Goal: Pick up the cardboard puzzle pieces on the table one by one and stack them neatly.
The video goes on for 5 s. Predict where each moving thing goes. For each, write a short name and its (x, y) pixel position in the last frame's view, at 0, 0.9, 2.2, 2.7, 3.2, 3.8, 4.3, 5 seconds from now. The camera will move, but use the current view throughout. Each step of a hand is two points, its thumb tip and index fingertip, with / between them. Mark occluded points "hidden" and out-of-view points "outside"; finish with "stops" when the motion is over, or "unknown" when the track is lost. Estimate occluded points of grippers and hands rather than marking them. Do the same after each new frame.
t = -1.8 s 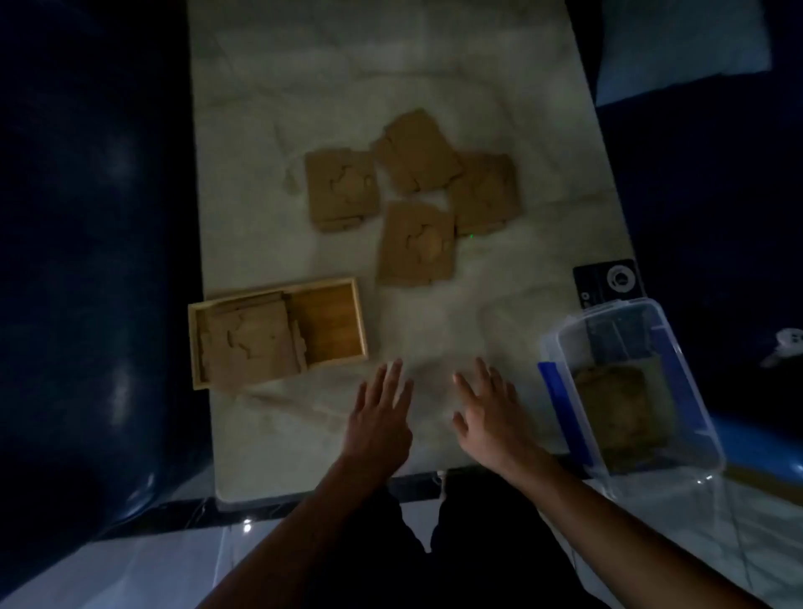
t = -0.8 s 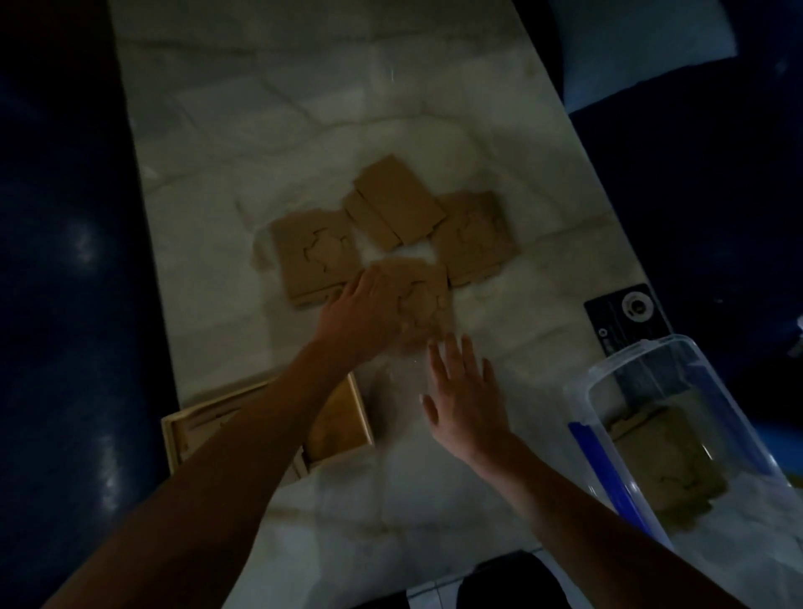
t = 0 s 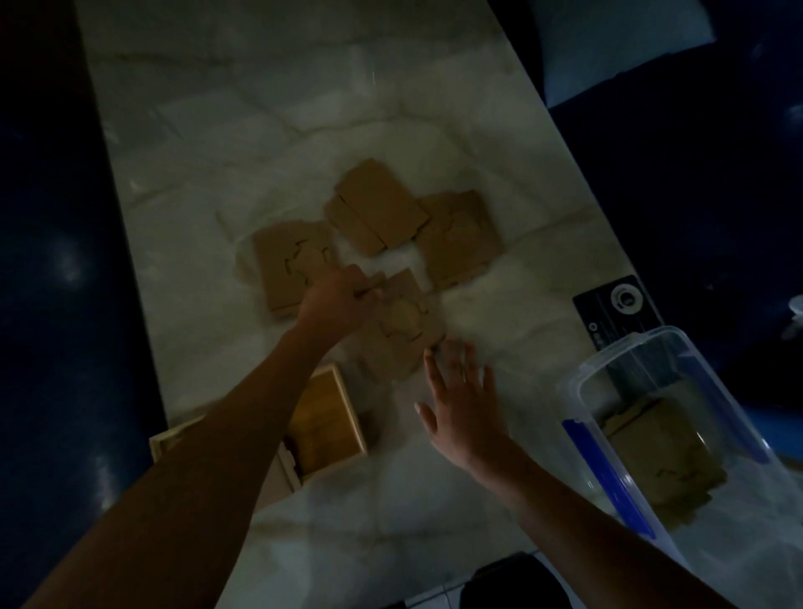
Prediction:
brown cardboard puzzle piece: (397, 323) (419, 357) (444, 388) (447, 412) (463, 464) (464, 464) (458, 462) (459, 469)
left hand: (377, 288)/(363, 291) (393, 335)/(389, 328) (444, 457)/(391, 371) (452, 474)/(397, 407) (473, 524)/(415, 459) (461, 507)/(429, 449) (452, 490)/(433, 443) (457, 402)/(443, 402)
right hand: (418, 402)/(435, 350) (463, 355)/(462, 354) (459, 447)/(488, 348) (476, 467)/(494, 379) (492, 517)/(498, 435) (491, 511)/(486, 436) (499, 515)/(469, 444) (490, 438)/(483, 424)

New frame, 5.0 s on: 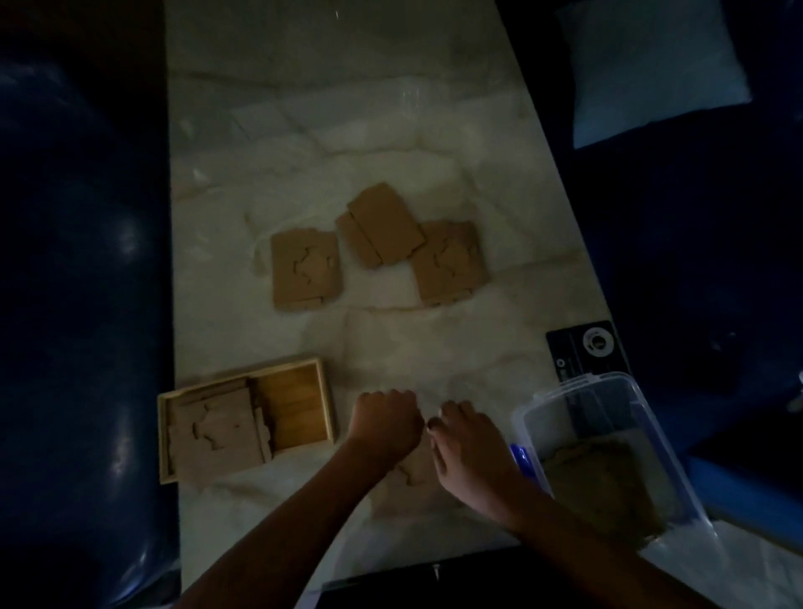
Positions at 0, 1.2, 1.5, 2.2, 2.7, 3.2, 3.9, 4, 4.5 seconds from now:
brown cardboard puzzle piece: (448, 261) (448, 261) (467, 268) (477, 271) (479, 272) (478, 269) (465, 306) (464, 316) (453, 346)
left hand: (416, 411)/(406, 409) (452, 297)/(465, 258) (462, 281)/(461, 244) (475, 278)/(462, 228) (478, 257)/(461, 221) (463, 245)/(458, 234) (444, 286)/(433, 262) (457, 305)/(435, 264) (450, 407)/(441, 302)
right hand: (438, 447)/(436, 434) (443, 338)/(466, 291) (445, 340)/(468, 293) (451, 336)/(485, 292) (463, 340)/(492, 298) (466, 332)/(503, 300) (504, 300)/(496, 314) (506, 307)/(497, 326) (493, 326)/(491, 347)

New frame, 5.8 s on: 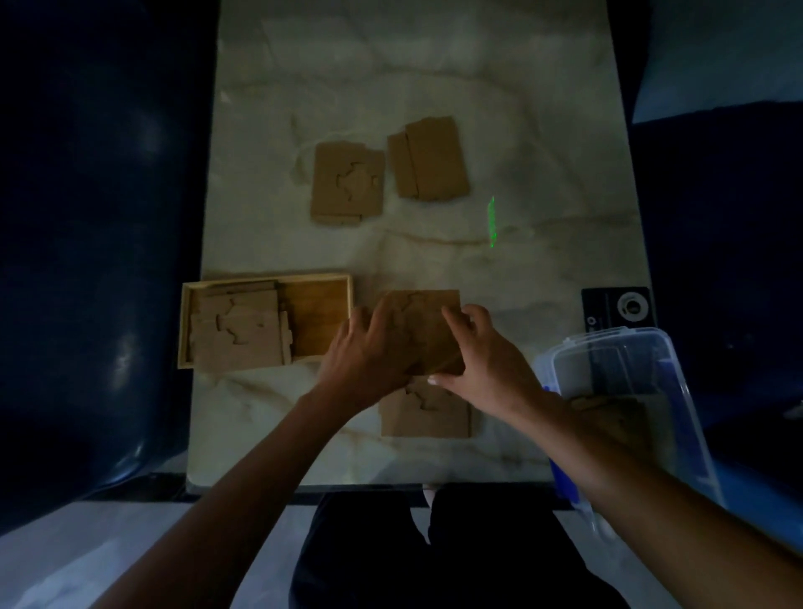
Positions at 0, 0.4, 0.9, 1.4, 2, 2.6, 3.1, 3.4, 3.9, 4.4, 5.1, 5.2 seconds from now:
brown cardboard puzzle piece: (420, 333) (417, 353) (432, 392) (431, 394) (429, 396) (430, 397) (427, 397) (422, 397) (432, 396) (419, 396) stops
left hand: (414, 381)/(399, 296) (400, 405)/(386, 324) (420, 430)/(403, 367) (422, 429)/(399, 371) (415, 448)/(398, 380) (421, 429)/(402, 379) (420, 435)/(417, 373) (421, 430)/(418, 367) (415, 435)/(417, 377) (411, 429)/(428, 374) (397, 344)/(390, 341) (383, 315)/(376, 316)
right hand: (429, 379)/(449, 307) (433, 402)/(449, 331) (443, 438)/(462, 372) (446, 441)/(462, 376) (443, 441)/(457, 375) (448, 440)/(456, 378) (436, 429)/(440, 379) (426, 416)/(432, 368) (423, 442)/(428, 382) (413, 426)/(416, 372) (411, 344)/(421, 342) (403, 317)/(413, 316)

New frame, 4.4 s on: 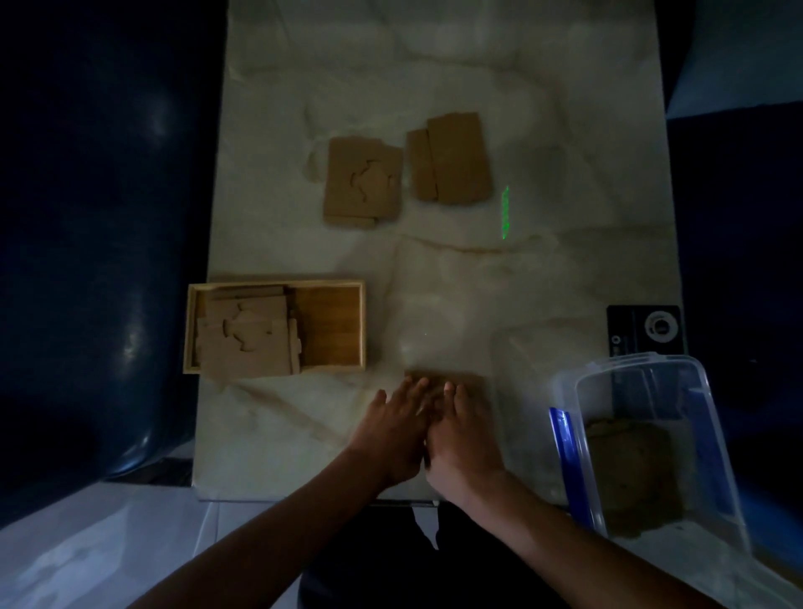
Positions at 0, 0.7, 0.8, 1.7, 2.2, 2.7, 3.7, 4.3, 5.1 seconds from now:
brown cardboard puzzle piece: (363, 182) (363, 182) (363, 182) (363, 182) (365, 185) (358, 193) (351, 199) (370, 255) (400, 342)
left hand: (421, 447)/(440, 389) (410, 359)/(402, 355) (397, 329)/(389, 328) (353, 204)/(350, 153) (359, 177)/(354, 133) (364, 169)/(349, 133) (352, 156)/(348, 150) (360, 214)/(351, 213) (383, 296)/(386, 305)
right hand: (424, 445)/(428, 388) (425, 361)/(435, 358) (417, 332)/(428, 330) (349, 250)/(372, 218) (354, 263)/(375, 224) (352, 262)/(376, 224) (385, 247)/(390, 228) (403, 288)/(396, 284) (450, 333)/(443, 338)

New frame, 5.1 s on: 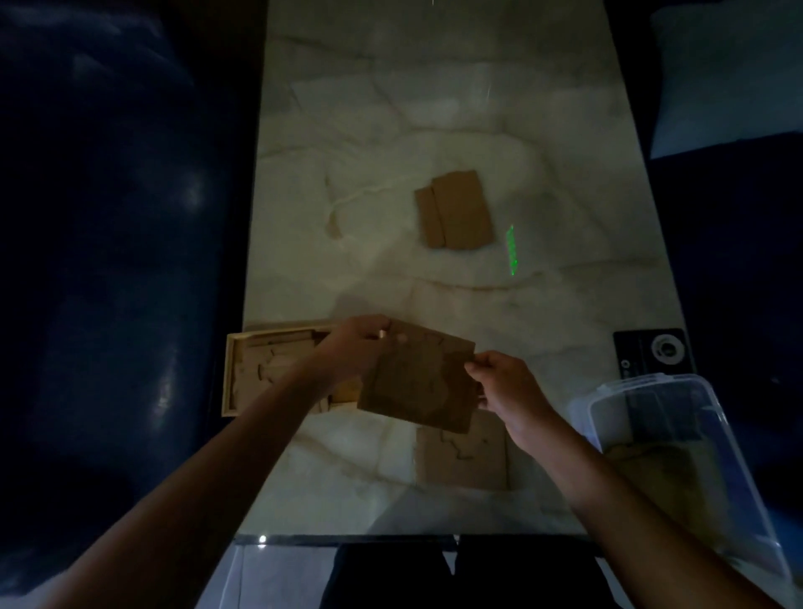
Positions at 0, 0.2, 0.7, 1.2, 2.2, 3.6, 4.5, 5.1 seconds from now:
brown cardboard puzzle piece: (420, 375) (433, 393) (452, 442) (448, 464) (467, 446) stops
left hand: (403, 334)/(406, 342) (414, 353)/(420, 362) (428, 390)/(435, 392) (426, 422)/(426, 411) (458, 494)/(432, 424) (450, 497)/(437, 421) (452, 491)/(435, 423) (457, 461)/(443, 427)
right hand: (465, 365)/(459, 370) (469, 371)/(462, 372) (466, 435)/(473, 382) (460, 525)/(474, 421) (486, 513)/(486, 433) (492, 503)/(479, 432) (477, 489)/(482, 443) (473, 461)/(468, 430)

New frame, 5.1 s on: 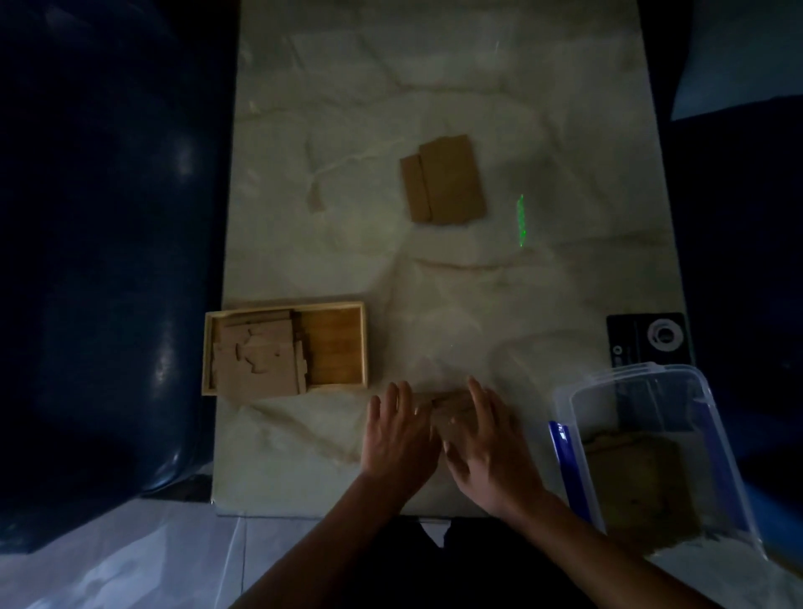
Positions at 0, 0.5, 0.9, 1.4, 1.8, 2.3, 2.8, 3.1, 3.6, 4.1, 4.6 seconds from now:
brown cardboard puzzle piece: (443, 182) (443, 182) (443, 182) (437, 187) (431, 212) (430, 229) (427, 254) (427, 258) (429, 281) (441, 314) (453, 328)
left hand: (434, 446)/(422, 412) (404, 306)/(394, 289) (427, 263)/(421, 218) (424, 271)/(419, 225) (423, 303)/(424, 259) (410, 291)/(401, 233) (402, 293)/(418, 255) (405, 284)/(417, 259) (418, 293)/(412, 277) (425, 316)/(418, 309) (442, 361)/(430, 297)
right hand: (449, 448)/(447, 416) (451, 318)/(455, 291) (460, 268)/(457, 226) (450, 260)/(456, 206) (440, 259)/(446, 221) (443, 265)/(450, 231) (452, 291)/(457, 248) (448, 294)/(450, 259) (454, 307)/(450, 284) (448, 319)/(456, 298) (478, 322)/(484, 306)

